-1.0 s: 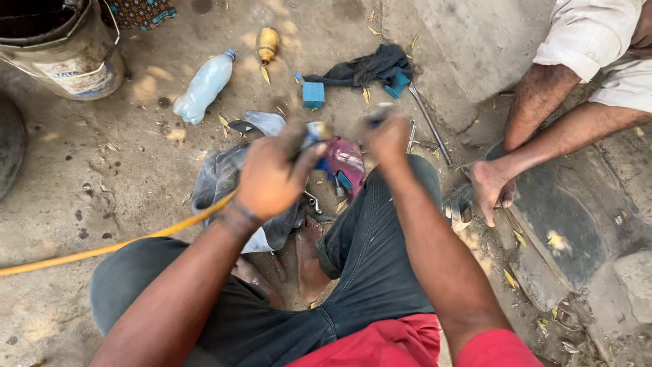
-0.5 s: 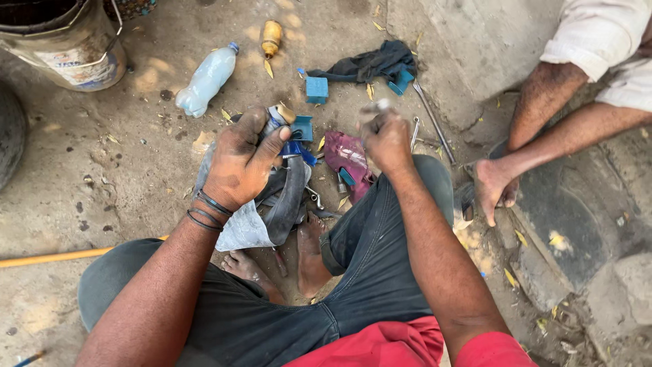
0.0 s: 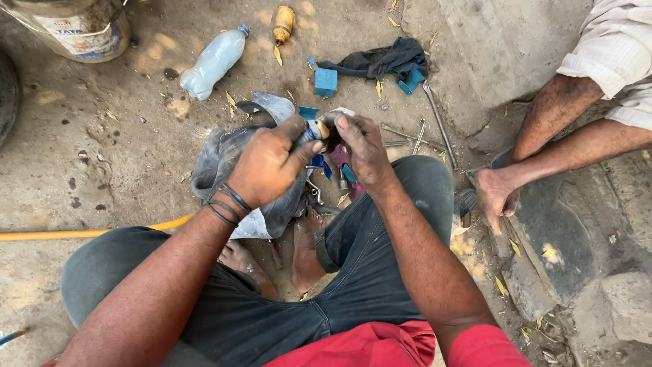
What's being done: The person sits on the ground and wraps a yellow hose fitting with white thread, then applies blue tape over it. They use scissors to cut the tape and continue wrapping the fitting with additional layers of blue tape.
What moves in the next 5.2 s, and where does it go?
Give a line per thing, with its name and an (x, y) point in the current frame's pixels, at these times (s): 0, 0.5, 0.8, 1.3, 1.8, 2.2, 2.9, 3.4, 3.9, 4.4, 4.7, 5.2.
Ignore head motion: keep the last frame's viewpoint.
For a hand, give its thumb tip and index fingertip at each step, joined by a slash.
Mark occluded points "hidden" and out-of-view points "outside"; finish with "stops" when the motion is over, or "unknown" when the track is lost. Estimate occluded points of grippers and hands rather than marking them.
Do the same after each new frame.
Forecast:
yellow hose with brass fitting: (316, 129) (315, 126) (317, 131) (299, 142) (265, 111) (288, 131) (288, 121) (308, 160) (303, 146) (263, 98) (286, 107) (280, 97)
blue tape roll: (319, 162) (316, 157) (320, 161) (304, 170) (276, 147) (289, 165) hidden hidden hidden (283, 127) (302, 125) (346, 101)
white thread: (330, 119) (327, 115) (322, 121) (314, 130) (307, 139) (299, 145) (297, 145) hidden hidden hidden hidden hidden
left hand: (317, 146)/(303, 141) (320, 145)/(304, 138) (323, 150)/(313, 137) (304, 156)/(290, 138) (272, 132)/(258, 111) (291, 151)/(284, 132) (289, 139)/(274, 127) (304, 170)/(292, 160) (302, 164)/(289, 130) (273, 118)/(259, 97) (290, 127)/(280, 107) (286, 113)/(272, 97)
right hand: (332, 126)/(323, 125) (327, 119)/(331, 118) (327, 124)/(328, 132) (316, 140)/(320, 145) (311, 135)/(313, 144) (295, 154)/(286, 141) (301, 154)/(316, 162) (305, 138)/(321, 142) (291, 129)/(294, 135) (288, 145)/(281, 153) (300, 137)/(288, 136) (358, 117)/(346, 115)

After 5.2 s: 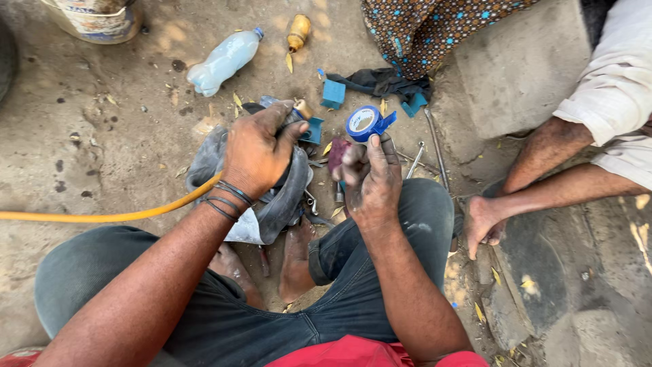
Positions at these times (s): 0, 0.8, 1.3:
yellow hose with brass fitting: (300, 110) (314, 142) (310, 142)
blue tape roll: (365, 122) (346, 125) (349, 103)
left hand: (304, 127)/(291, 108) (313, 156)/(309, 138) (308, 156)/(304, 144)
right hand: (375, 140)/(363, 136) (343, 141)/(343, 113) (346, 133)/(352, 114)

